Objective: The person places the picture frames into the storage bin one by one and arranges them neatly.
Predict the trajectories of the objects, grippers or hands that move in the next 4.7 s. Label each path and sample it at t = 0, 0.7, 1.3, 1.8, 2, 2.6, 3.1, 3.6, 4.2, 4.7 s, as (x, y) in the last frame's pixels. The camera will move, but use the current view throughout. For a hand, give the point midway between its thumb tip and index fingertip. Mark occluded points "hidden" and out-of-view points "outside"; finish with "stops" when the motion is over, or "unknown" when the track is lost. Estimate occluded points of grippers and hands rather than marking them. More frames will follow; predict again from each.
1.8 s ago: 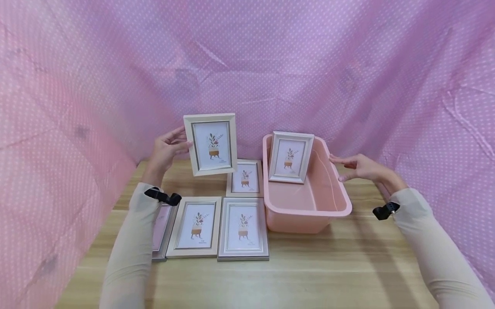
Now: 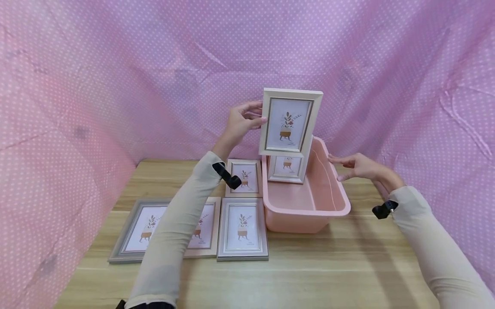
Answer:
cream wooden picture frame with plant print: (289, 122) (298, 135) (296, 139) (295, 141) (294, 141) (295, 148) (295, 152) (295, 156) (297, 161) (295, 163)
left hand: (264, 111) (277, 122) (277, 124) (275, 126) (275, 127) (279, 134) (282, 139) (283, 145) stops

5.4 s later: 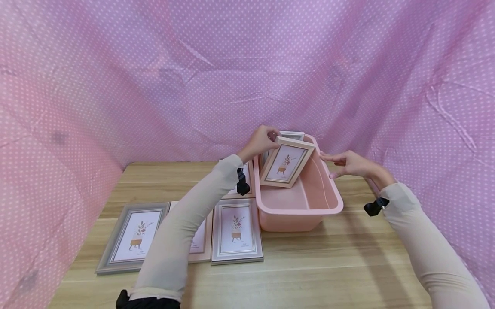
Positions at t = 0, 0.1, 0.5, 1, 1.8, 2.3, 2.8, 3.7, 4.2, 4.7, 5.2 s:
left hand: (279, 141) (277, 142) (271, 143) (268, 144) (267, 143) (268, 143) (268, 140) (260, 131) (241, 138) (226, 150) (216, 160)

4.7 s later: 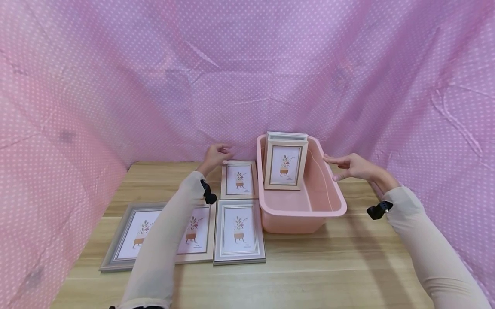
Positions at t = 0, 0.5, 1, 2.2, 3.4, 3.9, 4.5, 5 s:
left hand: (229, 151) (219, 160) (220, 168) (225, 171) (225, 171) (224, 166) (221, 166) (222, 163)

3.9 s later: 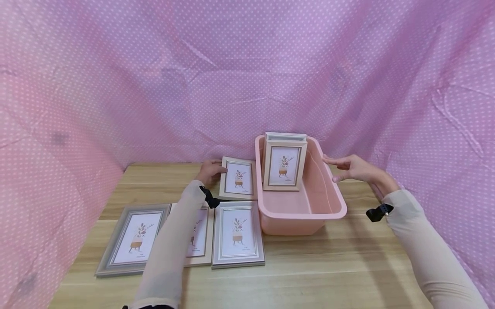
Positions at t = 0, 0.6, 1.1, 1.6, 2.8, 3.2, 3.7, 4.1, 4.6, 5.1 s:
cream wooden picture frame with plant print: (239, 179) (238, 179) (238, 176) (238, 173) (231, 165) (228, 163) (226, 155) (223, 145) (223, 134) (226, 122)
left hand: (222, 167) (219, 166) (220, 163) (219, 158) (213, 149) (210, 147) (205, 138) (200, 129) (196, 118) (197, 105)

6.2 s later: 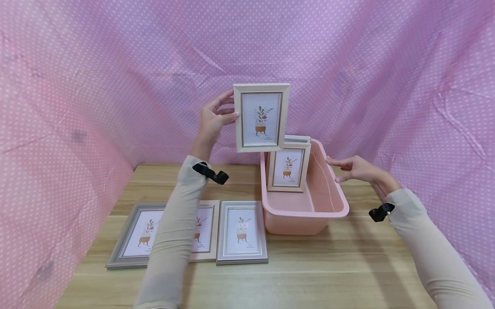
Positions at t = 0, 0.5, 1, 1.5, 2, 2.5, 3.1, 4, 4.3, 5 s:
cream wooden picture frame with plant print: (261, 118) (284, 125) (293, 133) (296, 140) (297, 147) (295, 153) (293, 158) (295, 166) (296, 167) (293, 169)
left hand: (235, 102) (259, 107) (270, 115) (276, 121) (279, 128) (278, 136) (280, 143) (285, 151) stops

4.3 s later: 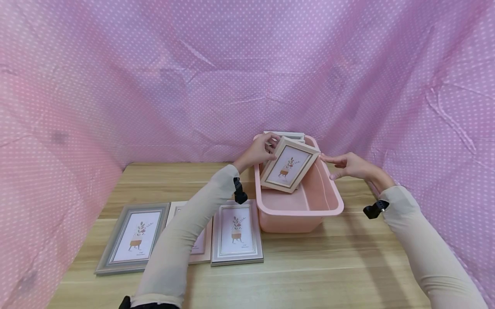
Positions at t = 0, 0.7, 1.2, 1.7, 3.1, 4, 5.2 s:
left hand: (277, 149) (277, 146) (275, 146) (276, 147) (273, 144) (269, 142) (236, 164)

